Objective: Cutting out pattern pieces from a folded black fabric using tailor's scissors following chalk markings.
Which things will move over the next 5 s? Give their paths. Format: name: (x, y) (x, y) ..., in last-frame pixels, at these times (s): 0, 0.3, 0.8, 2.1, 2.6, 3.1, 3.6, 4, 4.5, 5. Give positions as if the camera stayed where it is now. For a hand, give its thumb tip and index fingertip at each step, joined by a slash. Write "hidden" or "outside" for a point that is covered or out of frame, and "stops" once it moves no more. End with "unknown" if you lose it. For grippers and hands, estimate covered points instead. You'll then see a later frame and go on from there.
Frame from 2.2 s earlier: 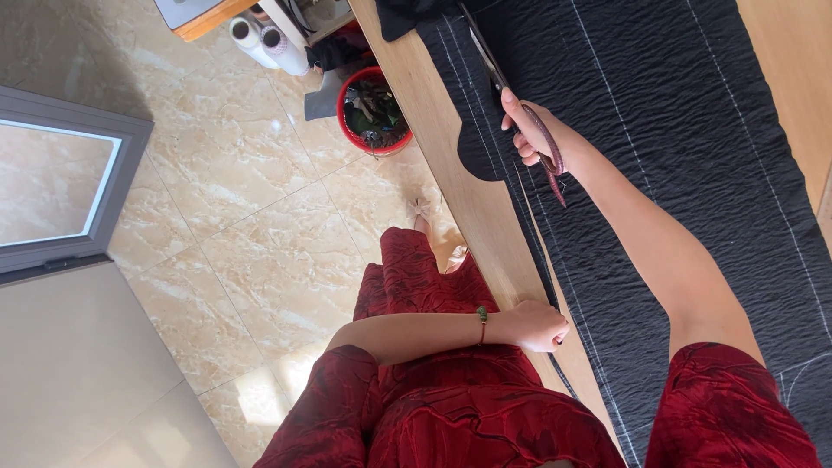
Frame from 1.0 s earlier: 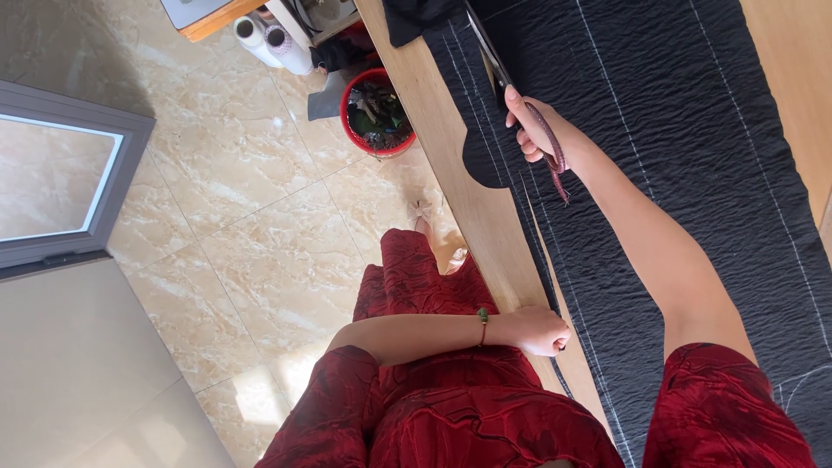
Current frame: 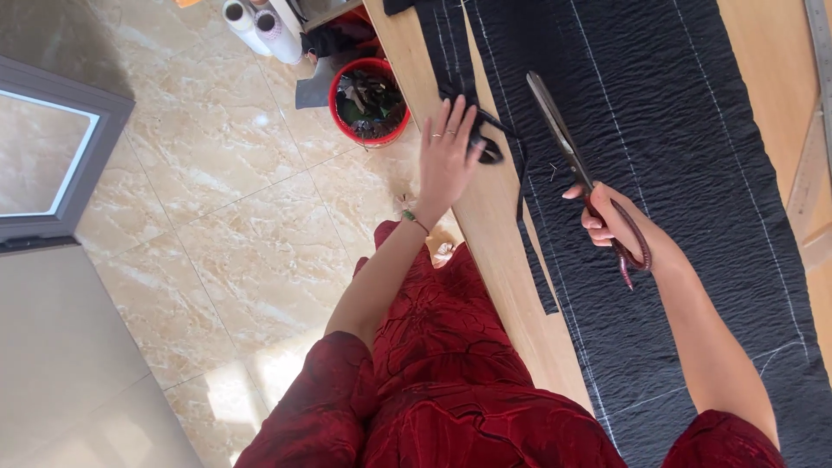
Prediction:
tailor's scissors: (584, 182) (553, 159) (525, 145) (525, 247) (467, 199) (490, 212) (492, 175) (463, 145) (469, 111) (420, 71)
thin black fabric strip: (519, 182) (472, 179) (461, 168) (388, 181) (384, 200) (348, 179) outside (329, 41) hidden hidden
bunched black fabric offcut: (435, 16) (425, 6) outside (434, 20) (440, 21) (434, 7) (434, 7) (434, 7) (434, 7) outside
left hand: (485, 148)/(475, 106) (414, 135)/(425, 112) (377, 94)/(388, 91) (395, 183)/(405, 187) (389, 204)/(398, 209) (353, 161)/(346, 166) outside (334, 31)/(324, 37) (414, 40)/(398, 23) outside
right hand: (594, 178)/(568, 197) (561, 156)/(545, 164) (532, 150)/(526, 172) (533, 250)/(520, 260) (472, 197)/(480, 223) (495, 216)/(474, 216) (501, 190)/(478, 173) (465, 156)/(454, 149) (474, 126)/(455, 123) (423, 65)/(395, 89)

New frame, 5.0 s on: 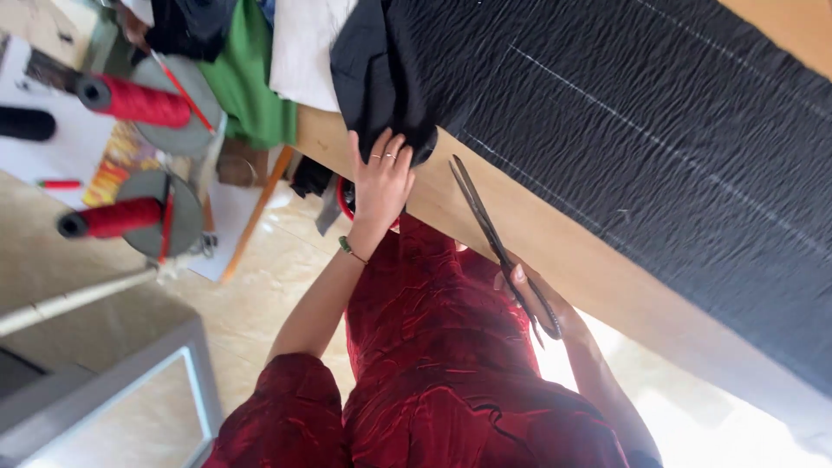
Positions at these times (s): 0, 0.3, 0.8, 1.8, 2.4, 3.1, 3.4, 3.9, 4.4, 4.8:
tailor's scissors: (502, 255) (442, 218) (404, 174) (406, 175) (431, 136) (452, 100) (459, 89) (473, 61) (496, 27) (502, 11)
bunched black fabric offcut: (382, 88) (394, 78) (406, 73) (406, 69) (408, 67) (408, 70) (408, 69) (409, 68) (411, 62) (409, 60)
left hand: (408, 165)/(410, 145) (405, 141)/(400, 143) (403, 135)/(403, 138) (401, 136)/(400, 139) (399, 137)/(395, 148) stops
right hand: (511, 260)/(485, 274) (447, 224)/(424, 223) (401, 179)/(392, 175) (408, 171)/(393, 175) (433, 132)/(409, 146) (455, 92)/(429, 113) (464, 79)/(436, 104) (480, 51)/(447, 82) (500, 19)/(467, 55) outside/(473, 36)

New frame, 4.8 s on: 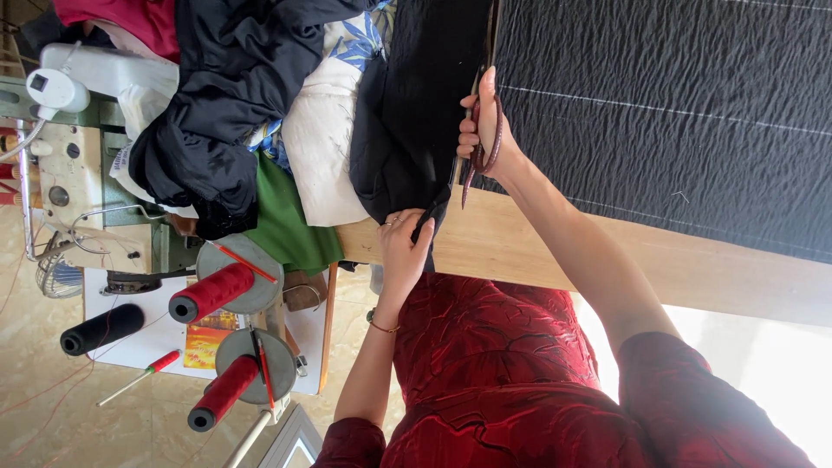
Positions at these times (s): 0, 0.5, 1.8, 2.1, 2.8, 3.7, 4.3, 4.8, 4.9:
tailor's scissors: (487, 78) (487, 73) (677, 341) (813, 375) outside outside outside outside outside
bunched black fabric offcut: (410, 138) (407, 137) (445, 162) (445, 162) hidden hidden hidden hidden hidden
left hand: (429, 221)/(430, 223) (429, 221)/(430, 223) (593, 216)/(592, 182) (733, 233)/(743, 190) outside outside outside outside outside
right hand: (494, 68)/(467, 106) (492, 62)/(469, 101) (693, 352)/(646, 337) outside/(774, 368) outside outside outside outside outside

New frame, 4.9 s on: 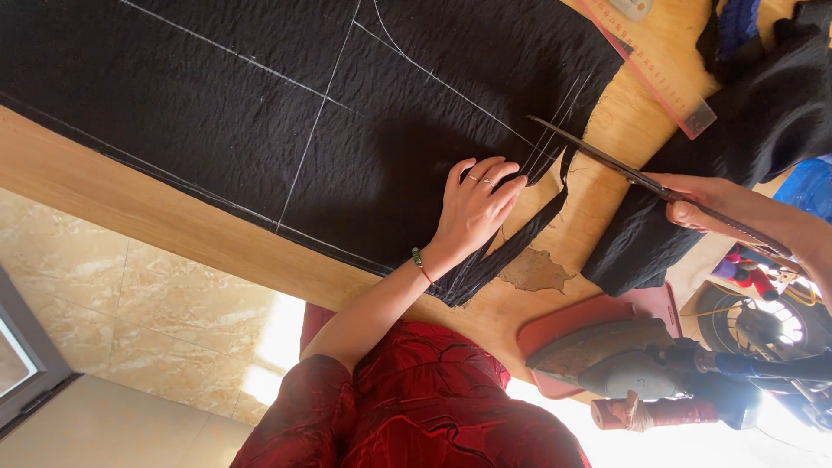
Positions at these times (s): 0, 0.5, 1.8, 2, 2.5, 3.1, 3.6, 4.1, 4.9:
tailor's scissors: (657, 190) (622, 167) (542, 120) (538, 118) (515, 111) (500, 112) (453, 115) (408, 115) (384, 98)
left hand: (511, 186)/(521, 184) (513, 187)/(523, 183) (513, 189)/(521, 183) (512, 189)/(520, 182) (515, 189)/(518, 182) (523, 213)/(525, 182) (515, 245)/(530, 194) (446, 244)/(467, 199) (410, 234)/(431, 195)
right hand: (662, 206)/(625, 190) (628, 191)/(602, 190) (546, 137)/(541, 150) (539, 132)/(548, 150) (512, 126)/(517, 137) (498, 122)/(502, 129) (444, 126)/(453, 137) (388, 114)/(403, 135) (367, 100)/(373, 125)

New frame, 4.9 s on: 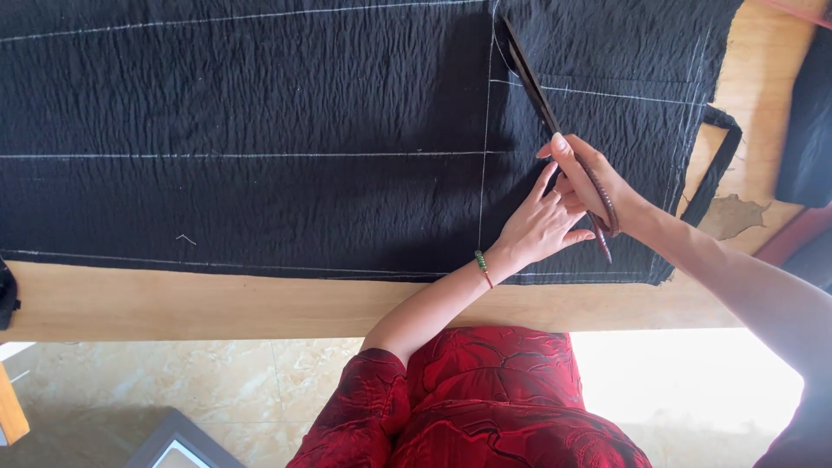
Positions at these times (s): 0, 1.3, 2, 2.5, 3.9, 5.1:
tailor's scissors: (554, 130) (530, 112) (551, 109) (543, 104) outside outside
left hand: (596, 235)/(598, 193) (597, 227)/(591, 193) (556, 205)/(550, 179) (499, 94)/(489, 60) (534, 77)/(491, 16) (528, 71)/(486, 16)
right hand: (550, 138)/(539, 156) (528, 110)/(507, 141) (559, 100)/(532, 137) (550, 102)/(529, 138) (666, 9)/outside (596, 4)/(583, 7)

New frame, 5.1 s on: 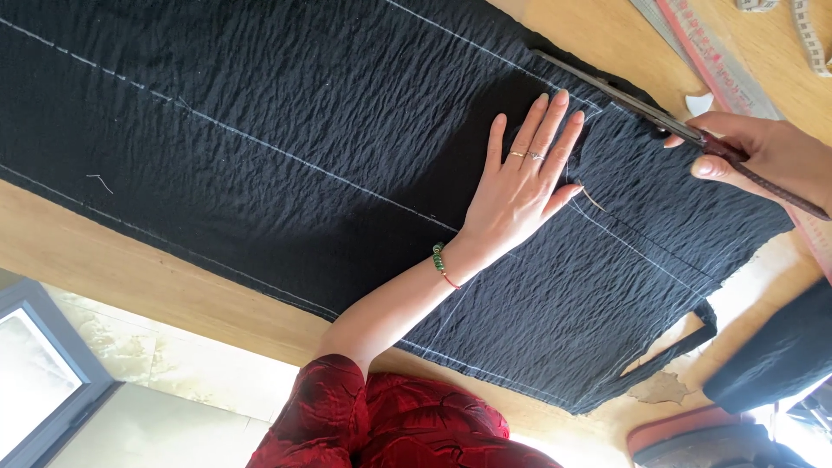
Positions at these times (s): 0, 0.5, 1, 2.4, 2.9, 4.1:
tailor's scissors: (694, 137) (660, 115) (660, 121) (623, 110) (629, 100) (556, 51)
left hand: (583, 185)/(580, 114) (584, 183)/(581, 112) (486, 49)/(481, 10) (587, 225)/(593, 170) stops
right hand: (684, 160)/(666, 146) (651, 144)/(645, 126) (655, 141)/(639, 139) (629, 138)/(600, 127) (626, 128)/(620, 127) (540, 75)/(577, 90)

